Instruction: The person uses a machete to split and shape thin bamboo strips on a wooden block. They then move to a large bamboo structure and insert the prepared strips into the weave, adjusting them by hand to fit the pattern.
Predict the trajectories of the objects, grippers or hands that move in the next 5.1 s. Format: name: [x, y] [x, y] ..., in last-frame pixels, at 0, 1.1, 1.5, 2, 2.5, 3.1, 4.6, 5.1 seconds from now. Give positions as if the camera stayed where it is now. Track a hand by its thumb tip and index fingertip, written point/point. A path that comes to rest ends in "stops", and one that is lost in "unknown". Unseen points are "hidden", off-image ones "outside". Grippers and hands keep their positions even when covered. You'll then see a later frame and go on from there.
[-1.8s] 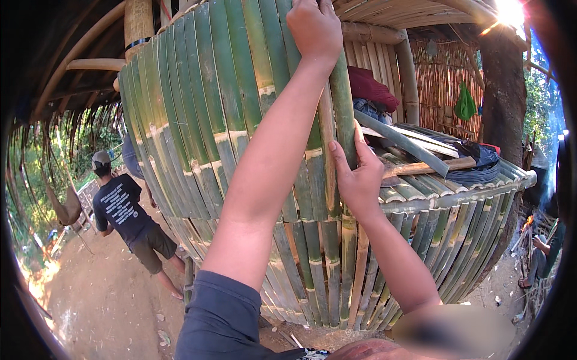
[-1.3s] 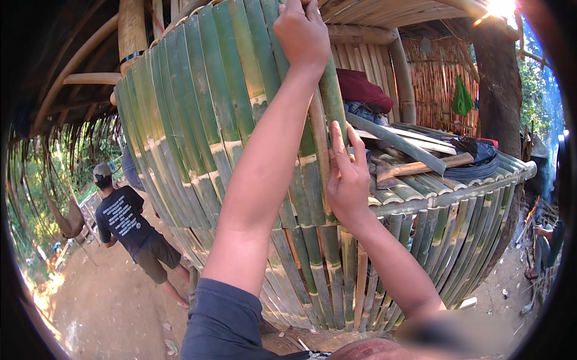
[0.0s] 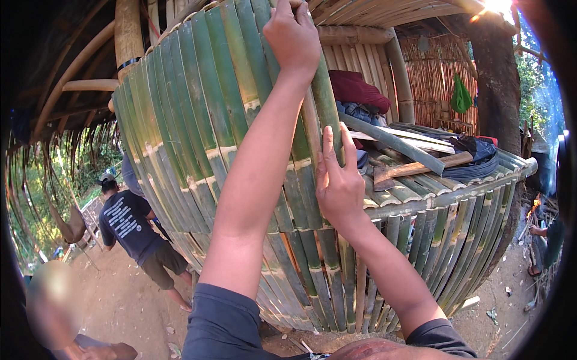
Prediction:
left hand: [302, 3]/[300, 0] [183, 242]/[184, 247] [296, 270]/[293, 269] [270, 22]/[268, 15] outside outside outside unknown
right hand: [324, 159]/[327, 126] [321, 149]/[326, 124] [323, 151]/[327, 125] [320, 155]/[328, 127] [318, 156]/[326, 128] [315, 158]/[324, 129] [328, 159]/[326, 127] [344, 158]/[329, 127]

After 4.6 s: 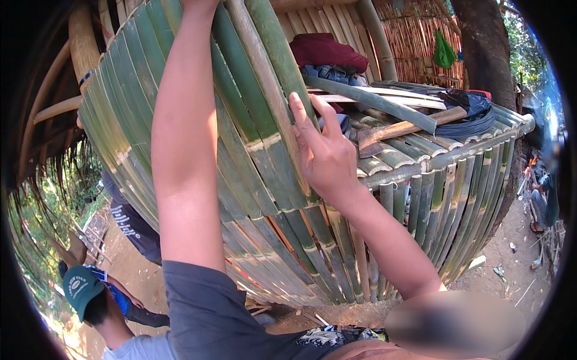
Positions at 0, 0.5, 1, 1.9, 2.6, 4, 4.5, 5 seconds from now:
wooden-handled hatchet: [406, 128] [406, 128] [406, 128] [406, 128] [406, 128] [406, 128] [404, 129] [418, 125]
right hand: [302, 131]/[293, 96] [320, 128]/[296, 95] [320, 131]/[297, 95] [317, 136]/[297, 98] [312, 140]/[296, 100] [436, 107]/[421, 94] [446, 113]/[438, 111] [451, 127]/[450, 117]

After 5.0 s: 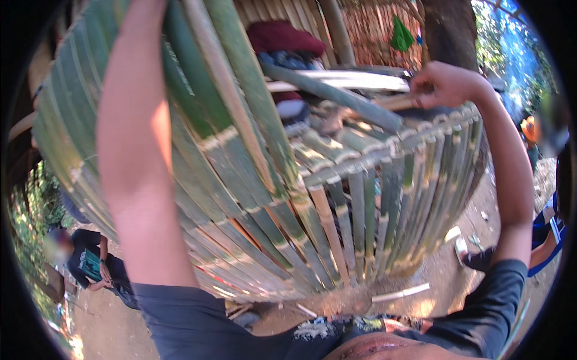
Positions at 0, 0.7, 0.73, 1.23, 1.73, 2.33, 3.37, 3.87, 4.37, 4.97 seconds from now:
wooden-handled hatchet: [386, 106] [414, 83] [421, 81] outside outside outside outside outside outside outside
right hand: [419, 107]/[417, 97] [456, 93]/[454, 90] [456, 90]/[455, 87] [439, 20]/[428, 3] outside outside outside outside outside outside

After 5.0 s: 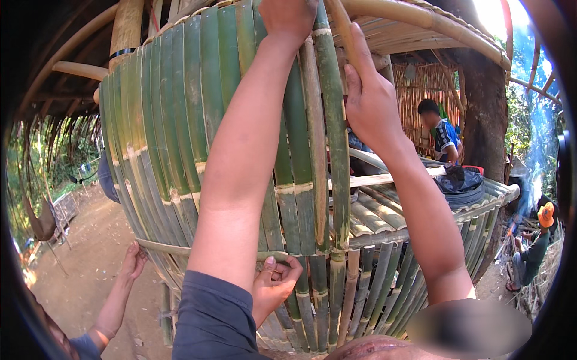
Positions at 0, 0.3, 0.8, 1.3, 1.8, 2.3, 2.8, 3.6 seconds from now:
wooden-handled hatchet: [343, 22] [349, 23] [340, 31] [351, 55] [344, 43] [359, 34] [354, 26] [351, 28]
right hand: [349, 69]/[357, 25] [351, 66]/[359, 22] [341, 75]/[359, 31] [340, 73]/[366, 31] [334, 77]/[355, 37] [354, 69]/[369, 39] [355, 61]/[364, 38] [351, 58]/[358, 44]

